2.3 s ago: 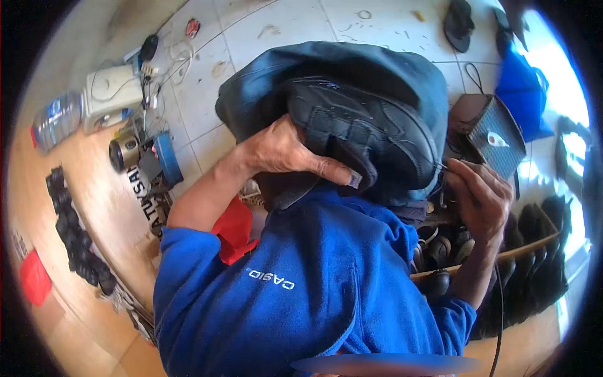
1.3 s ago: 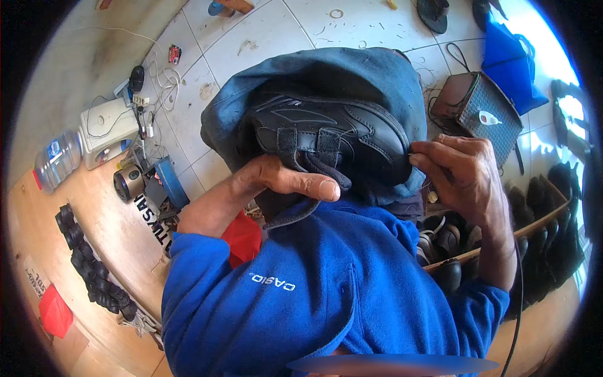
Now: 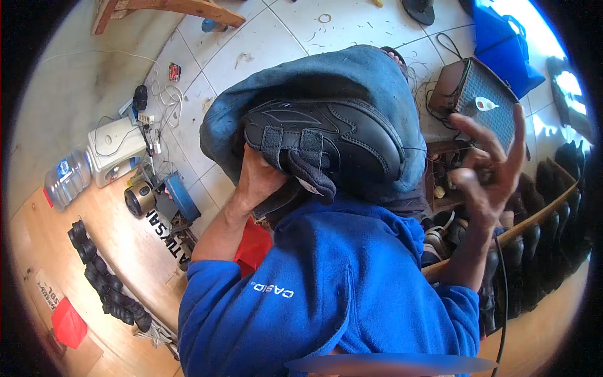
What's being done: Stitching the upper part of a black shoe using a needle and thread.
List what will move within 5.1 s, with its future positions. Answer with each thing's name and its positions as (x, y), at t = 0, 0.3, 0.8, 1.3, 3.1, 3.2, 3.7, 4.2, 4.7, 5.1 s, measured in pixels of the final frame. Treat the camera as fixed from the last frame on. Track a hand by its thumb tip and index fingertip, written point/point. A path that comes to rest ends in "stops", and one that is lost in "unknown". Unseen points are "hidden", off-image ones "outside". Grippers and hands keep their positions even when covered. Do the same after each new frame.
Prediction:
stitching awl with wooden handle: (485, 172) (490, 197) (488, 161) (487, 166) (472, 91) (462, 88) (408, 113) (406, 167) (415, 158) (410, 159)
thin dark sewing thread: (419, 151) (415, 184) (413, 159) (413, 152) (232, 151) (232, 150) (217, 146) hidden hidden hidden
left hand: (305, 155)/(305, 127) (297, 150)/(294, 124) (287, 142)/(281, 118) (255, 129)/(274, 112) (156, 150)/(170, 152) (154, 143)/(168, 147) (131, 143)/(139, 150) (290, 205)/(314, 145) (297, 218)/(322, 157) (301, 213)/(323, 157)
right hand: (461, 160)/(514, 105) (465, 223)/(504, 98) (439, 164)/(491, 89) (458, 149)/(494, 100) (446, 113)/(455, 40) (435, 106)/(443, 34) (370, 143)/(370, 81) (381, 192)/(391, 124) (429, 170)/(424, 153) (425, 175)/(418, 156)

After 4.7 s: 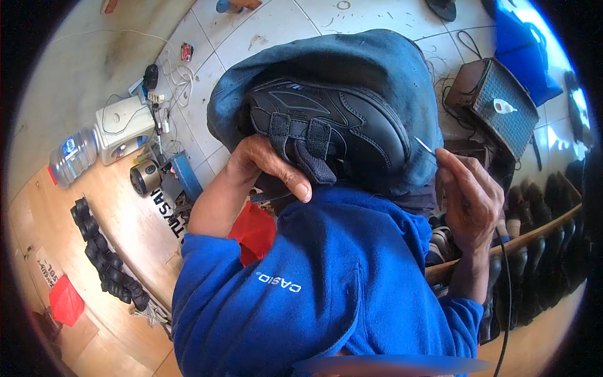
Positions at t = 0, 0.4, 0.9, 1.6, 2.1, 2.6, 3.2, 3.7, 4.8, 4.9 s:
black shoe with velcro straps: (328, 130) (328, 129) (322, 126) (316, 121) (349, 113) (364, 113) (325, 126) (326, 128) (333, 131) (332, 130)
stitching awl with wooden handle: (432, 152) (426, 152) (411, 135) (403, 130) (440, 128) (451, 124) (425, 139) (414, 140) (472, 156) (470, 150)
left hand: (302, 205)/(333, 142) (306, 199)/(334, 142) (320, 193)/(339, 152) (326, 180)/(343, 143) (193, 173)/(199, 170) (273, 184)/(267, 157) (329, 178)/(337, 126) (321, 184)/(337, 136) (315, 140)/(308, 103) (317, 141)/(306, 101)
right hand: (445, 166)/(442, 148) (441, 172)/(436, 150) (430, 143)/(418, 128) (413, 138)/(409, 126) (447, 132)/(439, 118) (459, 129)/(448, 109) (436, 143)/(432, 126) (419, 152)/(417, 130) (436, 158)/(491, 84) (434, 144)/(487, 77)

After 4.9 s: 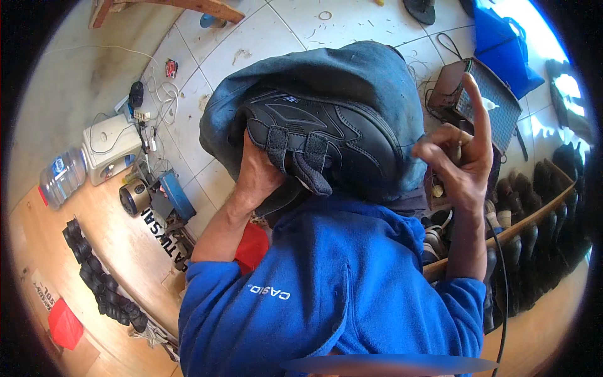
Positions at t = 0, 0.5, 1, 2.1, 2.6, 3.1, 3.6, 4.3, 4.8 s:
black shoe with velcro straps: (322, 141) (320, 143) (321, 143) (323, 145) (322, 142) (323, 141) (319, 142) (315, 137) (346, 128)
stitching awl with wooden handle: (457, 151) (441, 162) (411, 159) (449, 84) (415, 162) (416, 160) (406, 149) (392, 140) (416, 136)
left hand: (307, 153)/(295, 115) (298, 153)/(286, 115) (249, 157)/(249, 154) (166, 148)/(185, 140) (296, 191)/(304, 125) (304, 193)/(315, 141) (319, 200)/(331, 160) (330, 182)/(344, 144) (191, 190)/(192, 191)
right hand: (423, 149)/(469, 79) (462, 140)/(472, 93) (373, 188)/(421, 84) (438, 111)/(451, 70) (429, 176)/(427, 160) (437, 183)/(431, 159) (437, 172)/(422, 146) (403, 150)/(397, 136) (425, 141)/(420, 128)

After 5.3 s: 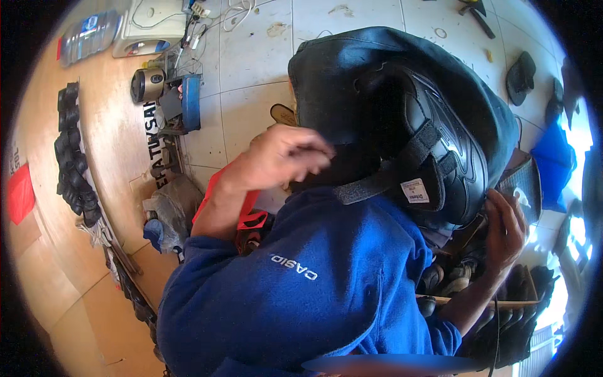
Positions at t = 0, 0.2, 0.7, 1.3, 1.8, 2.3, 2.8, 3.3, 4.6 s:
black shoe with velcro straps: (435, 146) (434, 148) (424, 141) (427, 145) (416, 143) (412, 140) (416, 146) (416, 146) (422, 139)
stitching awl with wooden handle: (488, 196) (487, 198) (477, 197) (501, 204) (514, 242) (493, 225) (544, 234) (531, 201) (468, 209)
thin dark sewing thread: hidden (379, 139) (444, 169) (489, 195) (483, 200) (474, 210) (501, 217) (354, 71) hidden
left hand: (322, 160)/(328, 151) (319, 107)/(340, 112) (412, 219)/(428, 172) (379, 163)/(409, 151) (385, 131)/(396, 90) (375, 123)/(391, 92) (265, 59)/(253, 71) (243, 1)/(238, 17) (396, 178)/(406, 134)
right hand: (491, 202)/(495, 192) (489, 201)/(495, 186) (477, 205)/(487, 178) (498, 201)/(520, 181) (510, 223)/(545, 208) (484, 228)/(518, 179) (540, 222)/(565, 220) (517, 201)/(540, 162) (470, 224)/(481, 211)

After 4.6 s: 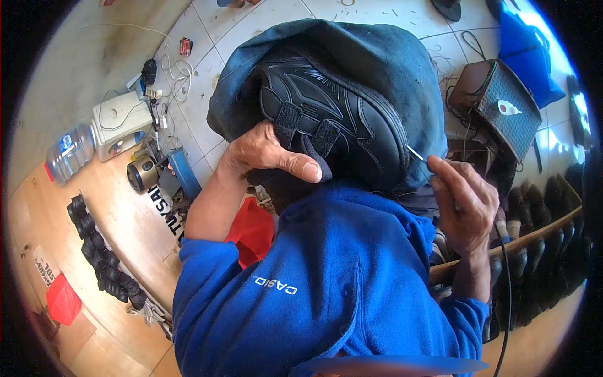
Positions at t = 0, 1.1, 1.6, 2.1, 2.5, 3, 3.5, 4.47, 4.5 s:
black shoe with velcro straps: (334, 121) (320, 111) (356, 112) (361, 108) (326, 111) (321, 111) (321, 119) stops
stitching awl with wooden handle: (422, 159) (393, 137) (427, 137) (433, 135) (412, 135) (405, 140) (494, 137) hidden hidden
thin dark sewing thread: hidden hidden hidden hidden hidden hidden (422, 132) (414, 149) (414, 148)
left hand: (311, 175)/(322, 124) (325, 184)/(338, 139) (171, 151)/(184, 149) (261, 174)/(263, 156) (311, 159)/(317, 116) (329, 198)/(338, 147) (297, 147)/(308, 123) (290, 115)/(282, 95) (289, 112)/(282, 94)
right hand: (437, 173)/(436, 154) (418, 158)/(400, 135) (440, 146)/(429, 131) (445, 137)/(436, 124) (425, 141)/(417, 121) (411, 146)/(398, 104) (475, 133)/(491, 111) (520, 141)/(537, 108) (529, 134)/(548, 106)

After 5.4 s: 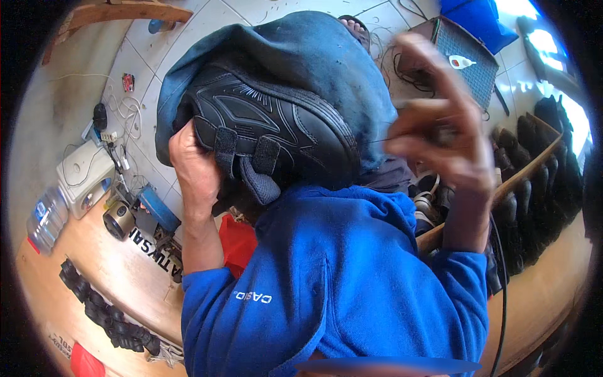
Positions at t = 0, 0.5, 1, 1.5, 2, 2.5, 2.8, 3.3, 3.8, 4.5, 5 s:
black shoe with velcro straps: (271, 127) (268, 127) (260, 122) (268, 122) (273, 121) (268, 118) (262, 117) (289, 111) (290, 110) (262, 114) (268, 115)
stitching awl with wooden handle: (441, 135) (426, 132) (348, 114) (404, 93) (371, 136) (348, 124) (342, 119) (378, 109) (376, 109) (352, 118) (463, 91)
thin dark sewing thread: (374, 141) (162, 149) (172, 131) hidden hidden hidden hidden (169, 173) (198, 180) (309, 130) (381, 106)
left hand: (220, 124)/(228, 109) (136, 150)/(142, 158) (103, 120)/(109, 130) (207, 155)/(222, 114) (264, 162)/(264, 110) (265, 177)/(275, 125) (268, 174)/(272, 123) (159, 184)/(159, 185) (162, 189)/(179, 186) (295, 187)/(295, 139) (246, 148)/(254, 131)
right hand: (407, 145)/(418, 42) (392, 128)/(413, 44) (312, 128)/(309, 47) (406, 109)/(408, 81) (392, 149)/(384, 133) (378, 131)/(361, 119) (364, 130)/(353, 118) (389, 112)/(379, 100) (388, 113)/(379, 100) (366, 128)/(346, 100) (433, 97)/(444, 54)

